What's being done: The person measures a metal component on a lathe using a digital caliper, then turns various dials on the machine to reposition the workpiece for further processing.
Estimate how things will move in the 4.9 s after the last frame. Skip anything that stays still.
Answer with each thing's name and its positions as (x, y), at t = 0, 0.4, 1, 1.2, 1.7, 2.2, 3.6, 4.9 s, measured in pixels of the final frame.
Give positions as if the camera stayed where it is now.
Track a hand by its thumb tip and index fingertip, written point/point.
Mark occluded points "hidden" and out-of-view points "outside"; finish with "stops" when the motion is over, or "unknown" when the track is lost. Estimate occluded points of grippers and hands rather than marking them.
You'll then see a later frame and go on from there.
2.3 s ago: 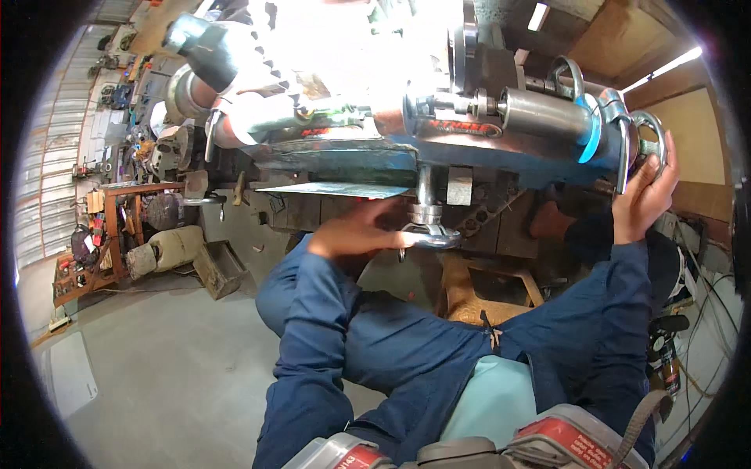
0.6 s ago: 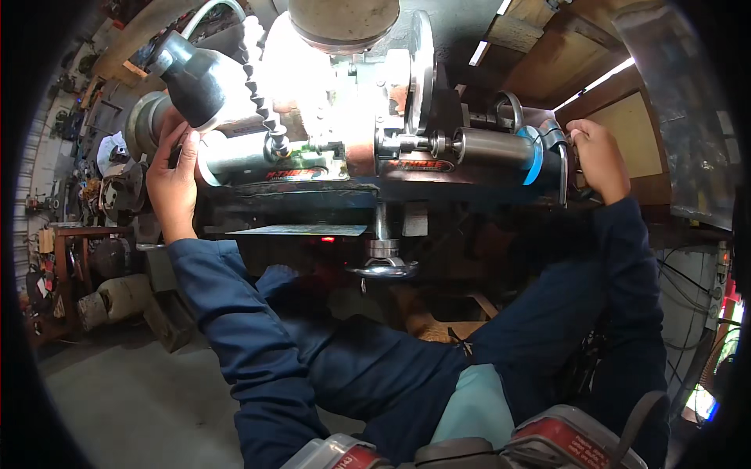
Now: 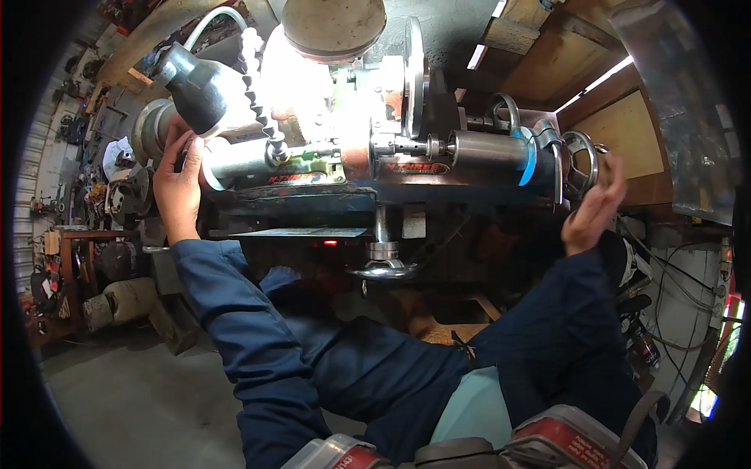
right hand: (598, 173)/(613, 151) (566, 140)/(559, 141) (587, 150)/(584, 126) (594, 166)/(603, 140) (580, 184)/(607, 170) (564, 190)/(567, 173) (591, 124)/(586, 112) (590, 136)/(584, 123)

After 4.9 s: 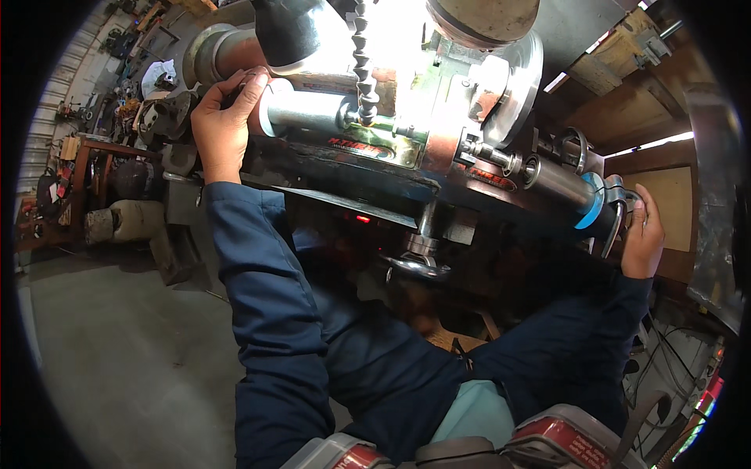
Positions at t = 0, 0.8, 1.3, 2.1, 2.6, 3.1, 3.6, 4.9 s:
chrome spoked handwheel with crank handle: (628, 220) (639, 225) (647, 226) (640, 229) (645, 226) (643, 226) stops
right hand: (643, 200)/(641, 186) (634, 173)/(627, 182) (620, 174)/(618, 185) (652, 202)/(652, 193) (642, 246)/(644, 230) (619, 241)/(623, 228) (602, 215)/(607, 203) (624, 252)/(644, 231)

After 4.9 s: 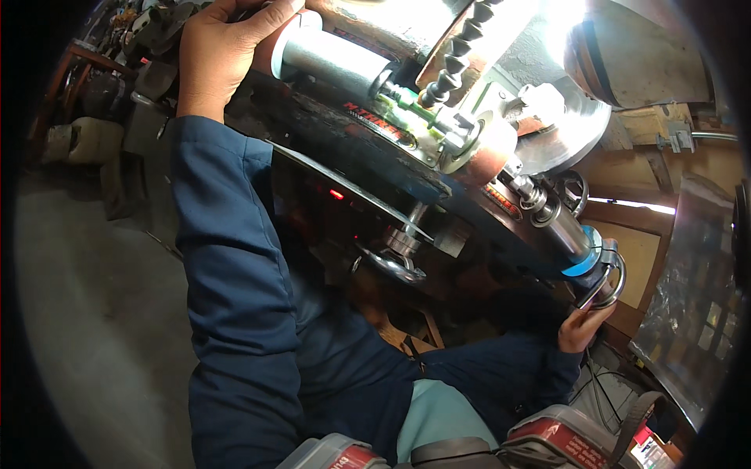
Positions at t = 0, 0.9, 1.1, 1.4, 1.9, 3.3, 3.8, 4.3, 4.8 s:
chrome spoked handwheel with crank handle: (606, 280) (604, 280) (605, 284) (602, 280) (606, 284) (608, 283) (604, 301) stops
green digital caliper: hidden hidden hidden hidden hidden hidden hidden (506, 431) (483, 416)
left hand: outside/(291, 1) outside/(292, 4) outside/(294, 0) outside outside (314, 5)/(302, 10) (292, 17)/(308, 9) outside outside
right hand: (589, 299)/(612, 286) (633, 259)/(634, 247) (614, 301)/(628, 288) (630, 274)/(634, 261) (612, 247)/(604, 249) (595, 248)/(594, 254) (538, 362)/(564, 351) (519, 460)/(515, 458) (474, 421)/(480, 422)

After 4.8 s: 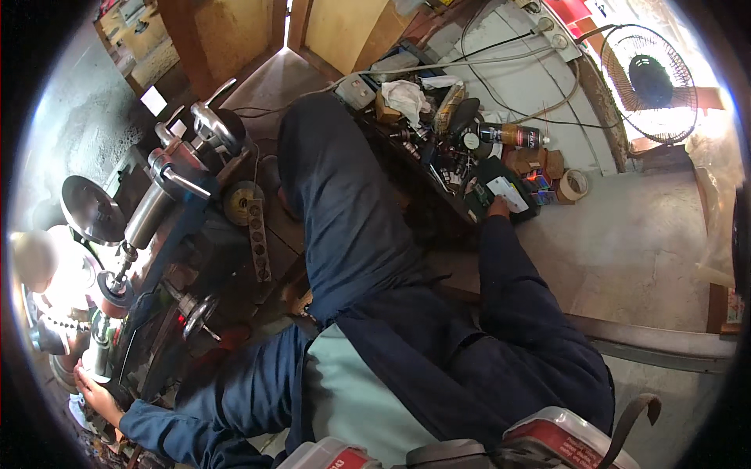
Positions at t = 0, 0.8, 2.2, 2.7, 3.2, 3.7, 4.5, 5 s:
chrome spoked handwheel with crank handle: (217, 129) (217, 129) (250, 102) (177, 172) stops
green digital caliper: (485, 193) (535, 111) (218, 52) (137, 281) (119, 319) (116, 353) (122, 349) (121, 349)
left hand: (79, 370)/(77, 361) (85, 365)/(83, 357) (87, 366)/(84, 367) (90, 369)/(86, 371) stops
right hand: (491, 203)/(496, 195) (524, 125)/(538, 138) (235, 72)/(269, 62) (172, 279)/(168, 257) (162, 333)/(149, 305) (147, 359)/(151, 351) (151, 347)/(167, 369) (151, 343)/(169, 375)

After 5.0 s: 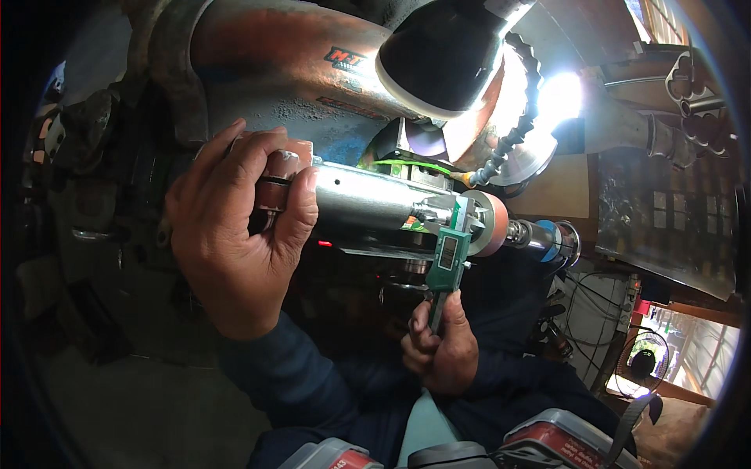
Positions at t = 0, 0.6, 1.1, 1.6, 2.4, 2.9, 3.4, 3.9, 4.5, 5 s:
green digital caliper: (448, 254) (454, 248) (456, 248) (457, 247) (564, 276) (595, 218) (590, 251) (622, 257) (469, 257) (463, 253)
left hand: (303, 168)/(279, 132) (309, 156)/(282, 132) (308, 157)/(283, 133) (310, 157)/(284, 132) (297, 159)/(273, 126) (294, 151)/(268, 122) (288, 155)/(257, 125) (301, 155)/(272, 126) (300, 161)/(274, 137) (302, 162)/(276, 133)
right hand: (463, 288)/(419, 323) (468, 280)/(428, 318) (468, 281)/(429, 320) (471, 280)/(431, 321) (552, 303)/(511, 305) (575, 233)/(570, 247) (580, 243)/(574, 245) (598, 280)/(583, 260) (485, 296)/(439, 316) (477, 292)/(431, 313)

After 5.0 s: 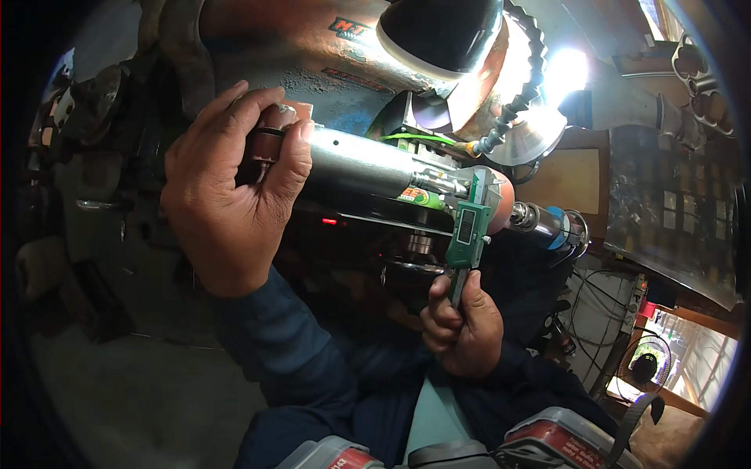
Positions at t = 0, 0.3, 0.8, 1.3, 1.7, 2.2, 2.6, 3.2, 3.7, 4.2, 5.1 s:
chrome spoked handwheel with crank handle: (575, 234) (575, 234) (575, 234) (575, 234) (575, 234) (575, 234) (575, 234) (575, 234) (575, 234) (574, 221) (566, 218)
green digital caliper: (468, 230) (464, 230) (470, 228) (472, 226) (472, 229) (621, 302) (627, 369) (519, 343) hidden hidden hidden
left hand: (303, 119)/(279, 91) (304, 125)/(275, 99) (300, 123)/(275, 93) (295, 126)/(274, 93) (307, 128)/(279, 101) (277, 107)/(256, 82) (182, 89)/(184, 74) (144, 88)/(157, 71) (224, 66)/(218, 29) (251, 70)/(229, 36) (259, 62)/(239, 52)
right hand: (482, 271)/(433, 291) (477, 268)/(429, 290) (485, 261)/(441, 295) (490, 259)/(449, 296) (489, 266)/(447, 300) (611, 321)/(582, 317) (618, 367)/(614, 357) (523, 348)/(516, 359) (528, 341)/(528, 347) (582, 202)/(578, 186) (563, 235)/(579, 223)

